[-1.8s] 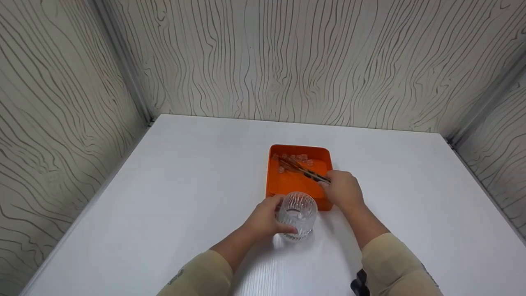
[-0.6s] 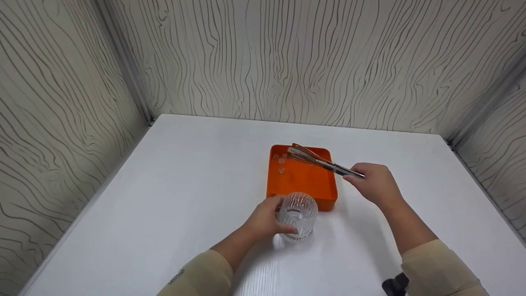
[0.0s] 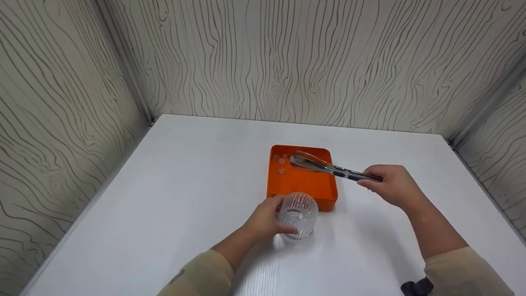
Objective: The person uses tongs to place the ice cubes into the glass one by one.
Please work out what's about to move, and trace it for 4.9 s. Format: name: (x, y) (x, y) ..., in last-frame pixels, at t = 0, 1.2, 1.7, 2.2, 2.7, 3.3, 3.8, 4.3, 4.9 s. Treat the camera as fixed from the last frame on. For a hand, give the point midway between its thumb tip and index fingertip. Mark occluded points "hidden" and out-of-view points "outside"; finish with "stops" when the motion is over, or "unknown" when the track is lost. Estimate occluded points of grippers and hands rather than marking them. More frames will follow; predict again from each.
metal tongs with black grips: (335, 170) (343, 196) (344, 196) (344, 195) (338, 185) (327, 173) (318, 171) (312, 176) (307, 179)
clear ice cube: (296, 159) (299, 193) (300, 194) hidden hidden hidden hidden hidden hidden
right hand: (364, 191) (377, 212) (376, 212) (376, 211) (365, 204) (354, 194) (341, 191) (332, 194) (328, 198)

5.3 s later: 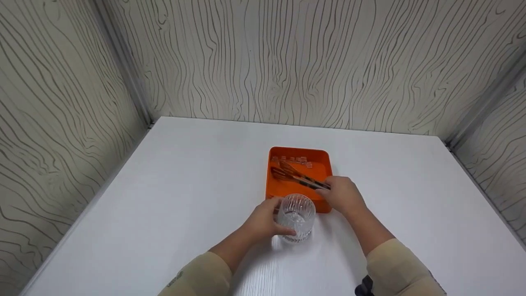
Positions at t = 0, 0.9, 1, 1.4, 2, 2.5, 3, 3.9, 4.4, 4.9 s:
metal tongs with black grips: (306, 180) (307, 180) (309, 179) (317, 175) (330, 172) (340, 180) (339, 196) (340, 201) (341, 201) (341, 197)
clear ice cube: (280, 172) (281, 170) (281, 168) (288, 163) (293, 162) (298, 171) (295, 191) (296, 197) (296, 197) hidden
right hand: (326, 200) (329, 200) (331, 199) (340, 194) (356, 192) (368, 199) (372, 213) stops

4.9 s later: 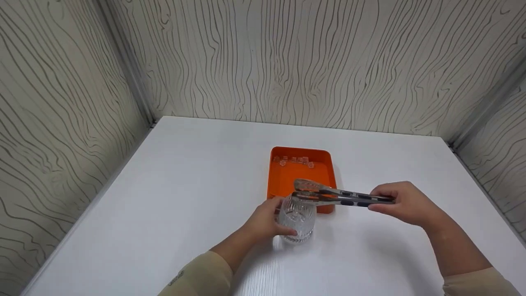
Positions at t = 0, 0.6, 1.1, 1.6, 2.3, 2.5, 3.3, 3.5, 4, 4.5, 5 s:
metal tongs with black grips: (343, 197) (342, 183) (342, 173) (338, 173) (331, 173) (330, 173) (327, 175) (328, 175) (334, 174) (342, 169) (347, 168)
clear ice cube: (311, 164) (311, 164) (311, 164) (311, 164) (311, 164) (311, 164) (309, 164) (309, 164) (311, 163) (314, 157) (316, 152)
right hand: (374, 214) (370, 204) (367, 196) (359, 195) (353, 194) (350, 195) (347, 196) (349, 196) (354, 195) (365, 192) (372, 192)

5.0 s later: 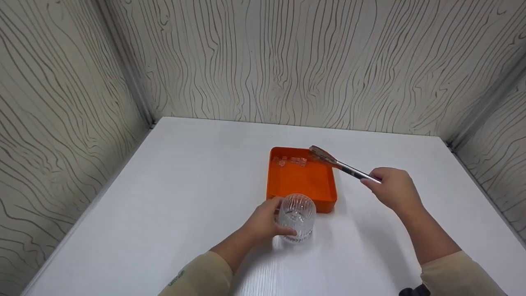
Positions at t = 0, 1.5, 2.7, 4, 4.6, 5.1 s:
metal tongs with black grips: (346, 168) (340, 200) (340, 194) (335, 173) (329, 172) (321, 173)
clear ice cube: (315, 152) (297, 194) hidden hidden hidden hidden
right hand: (371, 191) (371, 217) (368, 212) (358, 196) (350, 195) (342, 195)

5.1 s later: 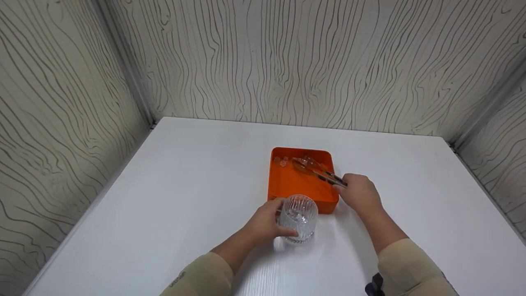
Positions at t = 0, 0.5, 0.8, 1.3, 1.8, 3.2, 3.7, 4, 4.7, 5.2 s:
metal tongs with black grips: (323, 173) (323, 175) (323, 175) (328, 173) (332, 174) (335, 175) (329, 180) (327, 181) (333, 176) (337, 174)
clear ice cube: (304, 161) (303, 162) (303, 162) (304, 159) (308, 161) (306, 166) (302, 173) (301, 173) (302, 166) (303, 164)
right hand: (344, 196) (343, 195) (345, 196) (350, 194) (353, 195) (359, 195) (353, 198) (351, 199) (358, 195) (366, 194)

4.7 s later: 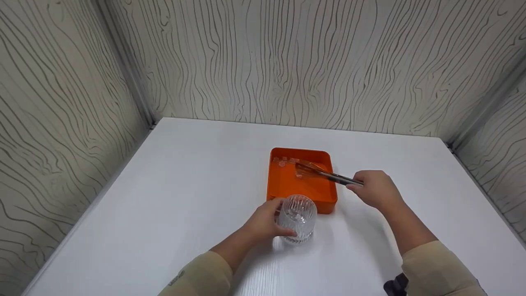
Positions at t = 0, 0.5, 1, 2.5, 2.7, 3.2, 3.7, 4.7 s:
metal tongs with black grips: (331, 176) (335, 174) (346, 179) (343, 188) (341, 183) (334, 173) (324, 174) (310, 175)
right hand: (356, 195) (364, 195) (376, 199) (375, 207) (371, 203) (359, 195) (345, 195) (330, 194)

